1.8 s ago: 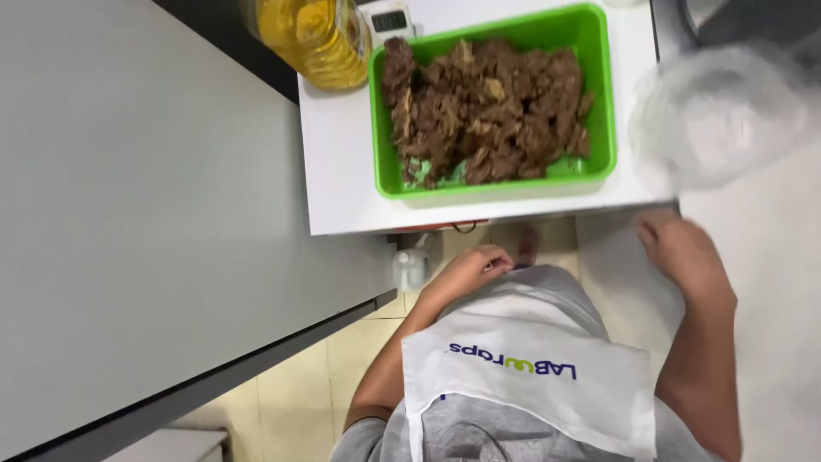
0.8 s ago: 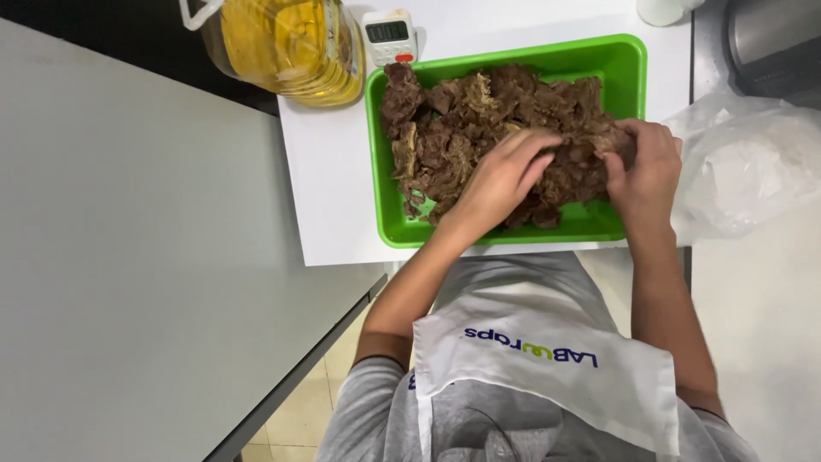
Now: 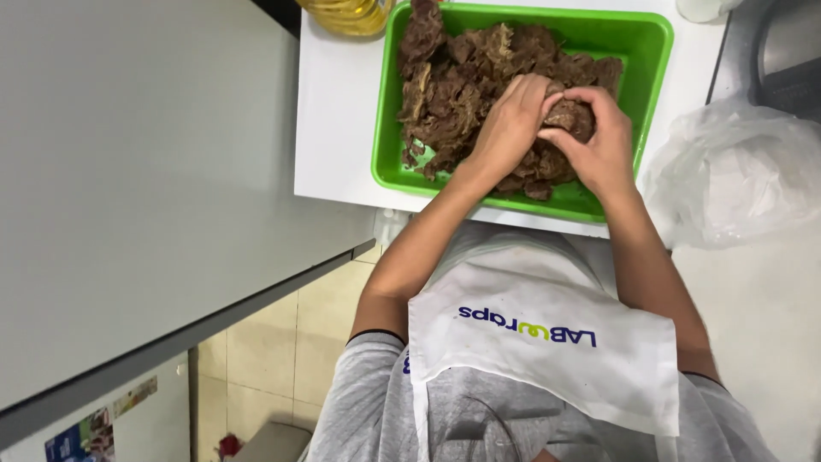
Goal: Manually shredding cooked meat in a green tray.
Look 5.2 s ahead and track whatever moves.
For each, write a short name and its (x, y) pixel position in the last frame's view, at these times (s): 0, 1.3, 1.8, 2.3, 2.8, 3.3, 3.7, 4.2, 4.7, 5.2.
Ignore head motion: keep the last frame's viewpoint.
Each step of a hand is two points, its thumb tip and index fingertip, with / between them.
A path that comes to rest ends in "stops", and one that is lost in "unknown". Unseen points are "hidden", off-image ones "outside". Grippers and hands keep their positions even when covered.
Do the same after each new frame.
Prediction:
chunk of cooked brown meat: (568, 119) (558, 137) hidden hidden hidden hidden hidden hidden hidden hidden
large piece of cooked brown meat: hidden (425, 74) (504, 88) (543, 107) (602, 101) (544, 110) (550, 108) (569, 110) (593, 126) (593, 126)
left hand: (550, 103)/(548, 90) (385, 39)/(391, 37) (494, 73)/(492, 62) (535, 95)/(534, 84) (483, 75)/(484, 79) (535, 97)/(527, 98) (534, 104)/(534, 103) (501, 124)/(509, 108) (491, 136)/(489, 131) (456, 161)/(453, 152)
right hand: (543, 131)/(567, 98) (540, 140)/(561, 125) (515, 106)/(516, 74) (533, 117)/(540, 103) (596, 91)/(594, 91) (539, 109)/(554, 99) (554, 102)/(565, 95) (557, 107)/(568, 99) (500, 140)/(506, 121) (492, 159)/(490, 148)

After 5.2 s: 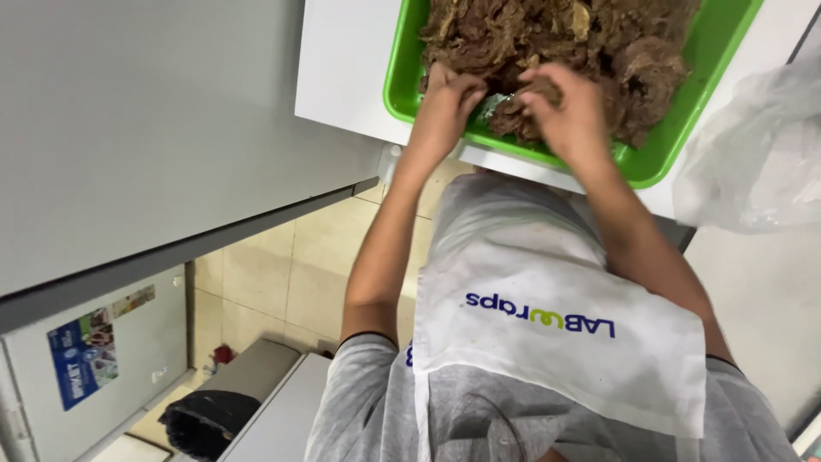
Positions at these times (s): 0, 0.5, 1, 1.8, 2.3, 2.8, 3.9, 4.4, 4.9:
small piece of cooked brown meat: (544, 90) (487, 76) (459, 86) hidden hidden hidden hidden hidden hidden
chunk of cooked brown meat: hidden hidden hidden hidden hidden hidden (476, 34) (488, 23) (499, 39)
left hand: (480, 94)/(479, 82) (468, 78)/(469, 65) (410, 73)/(424, 56) (474, 75)/(459, 35) (488, 60)/(486, 34) (726, 7)/outside (488, 40)/(490, 17) (482, 27)/(490, 20) (488, 13)/(484, 29)
right hand: (523, 97)/(522, 83) (468, 85)/(480, 61) (451, 91)/(453, 78) (483, 65)/(468, 38) (533, 52)/(521, 42) (707, 53)/(702, 34) (482, 22)/outside (488, 30)/(499, 43) (490, 41)/(504, 50)

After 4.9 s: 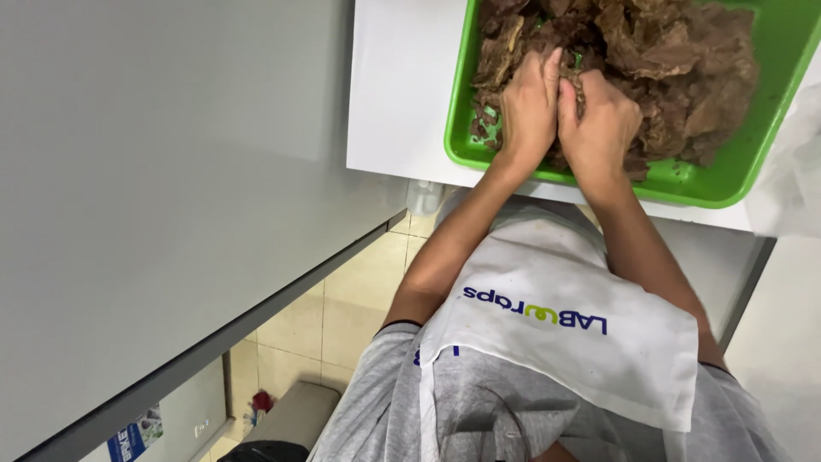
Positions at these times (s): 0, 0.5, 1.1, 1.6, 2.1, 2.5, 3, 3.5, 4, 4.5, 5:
chunk of cooked brown meat: (568, 80) (617, 95) hidden hidden hidden hidden hidden hidden hidden hidden hidden
small piece of cooked brown meat: hidden hidden (547, 91) (540, 90) (552, 91) (532, 94) (522, 96) (526, 91) hidden hidden hidden
left hand: (555, 58)/(546, 71) (471, 30)/(486, 48) (540, 94)/(544, 83) (525, 94)/(522, 86) (520, 109)/(522, 99) (524, 108)/(518, 78) (507, 103)/(506, 89) (516, 106)/(514, 85) (507, 121)/(506, 109) (496, 132)/(500, 122) (553, 106)/(552, 71)
right hand: (563, 84)/(577, 90) (615, 101)/(625, 110) (542, 92)/(549, 76) (534, 97)/(545, 85) (583, 77)/(577, 74) (541, 94)/(549, 83) (537, 90)/(542, 92) (532, 95)/(536, 90) (576, 74)/(570, 73) (570, 150)/(567, 119) (554, 104)/(565, 76)

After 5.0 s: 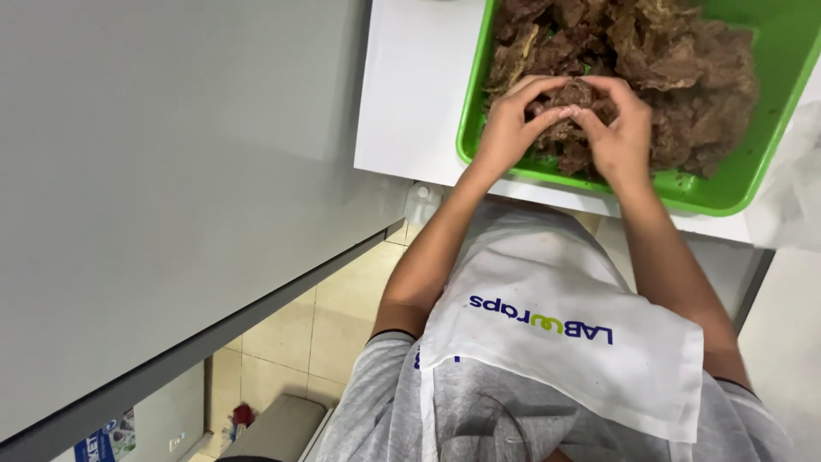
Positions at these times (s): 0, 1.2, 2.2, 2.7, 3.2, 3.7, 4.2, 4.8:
small piece of cooked brown meat: (571, 98) (550, 102) hidden hidden hidden hidden hidden hidden
chunk of cooked brown meat: hidden hidden hidden hidden (582, 95) (575, 89) (600, 97) (568, 93)
left hand: (568, 112)/(569, 78) (541, 95)/(542, 81) (516, 112)/(515, 102) (549, 135)/(541, 118) (569, 116)/(569, 80) (565, 92)/(564, 77) (522, 42)/(543, 43) (563, 96)/(562, 81)
right hand: (569, 110)/(580, 84) (545, 111)/(560, 104) (567, 63)/(564, 65) (559, 124)/(564, 101) (573, 100)/(592, 84) (577, 84)/(585, 80) (601, 99)/(613, 88) (570, 93)/(580, 79)

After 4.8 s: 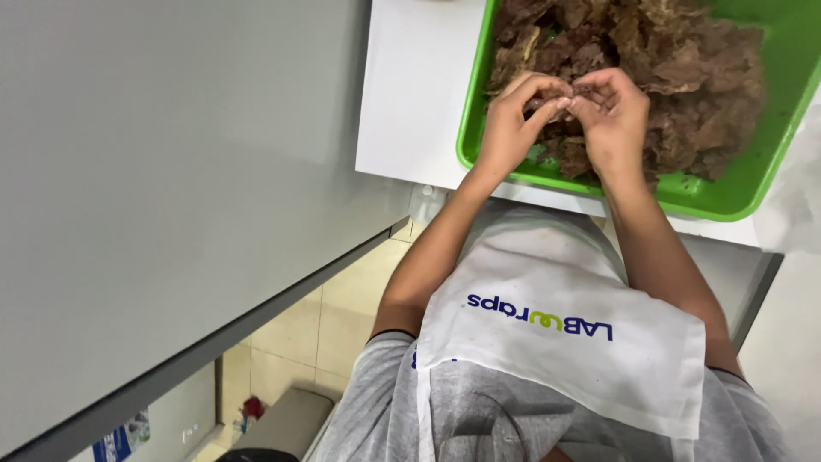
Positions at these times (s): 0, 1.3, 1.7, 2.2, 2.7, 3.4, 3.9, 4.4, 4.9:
chunk of cooked brown meat: (570, 94) (570, 120) (524, 115) hidden hidden hidden hidden hidden hidden
small piece of cooked brown meat: hidden hidden hidden (523, 117) (522, 97) hidden hidden hidden hidden
left hand: (564, 97)/(563, 82) (502, 110)/(506, 94) (527, 122)/(527, 105) (522, 124)/(521, 106) (519, 110)/(518, 90) (501, 139)/(504, 136) (511, 133)/(513, 118) (514, 115)/(514, 97) (504, 133)/(504, 124)
right hand: (572, 93)/(582, 79) (555, 124)/(563, 114) (536, 115)/(542, 111) (529, 135)/(531, 110) (525, 104)/(531, 88) (567, 113)/(562, 115) (536, 134)/(537, 111) (527, 118)/(530, 108) (554, 163)/(546, 143)

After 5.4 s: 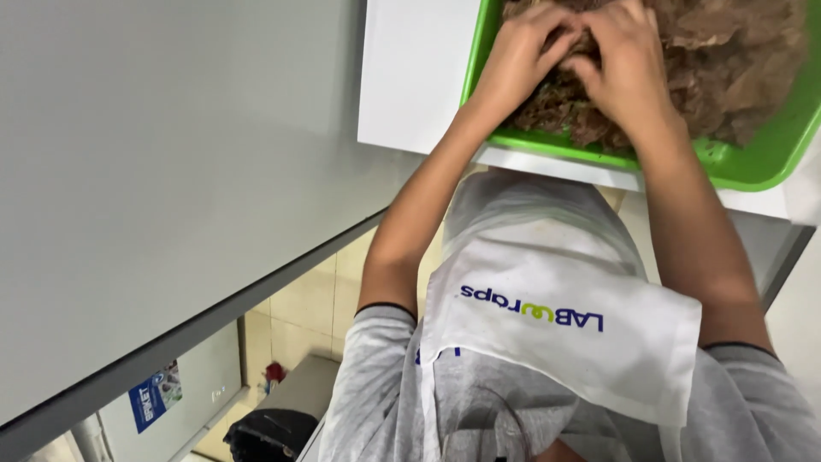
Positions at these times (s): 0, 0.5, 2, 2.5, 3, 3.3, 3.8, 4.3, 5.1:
chunk of cooked brown meat: (572, 41) (630, 40) hidden hidden hidden hidden hidden hidden hidden
flat piece of cooked brown meat: hidden hidden (533, 61) (545, 66) (551, 68) (546, 51) (542, 69) (611, 53) (535, 69)
left hand: (572, 41)/(575, 23) (518, 94)/(531, 81) (526, 74)/(525, 39) (538, 74)/(533, 59) (544, 72)/(542, 61) (539, 60)/(540, 48) (516, 37)/(541, 82) (527, 39)/(531, 68) (532, 72)/(527, 55)
right hand: (576, 63)/(584, 27) (649, 47)/(647, 31) (536, 63)/(546, 42) (546, 64)/(554, 53) (568, 55)/(564, 54) (540, 63)/(555, 39) (558, 54)/(556, 61) (619, 45)/(625, 59) (538, 65)/(544, 52)

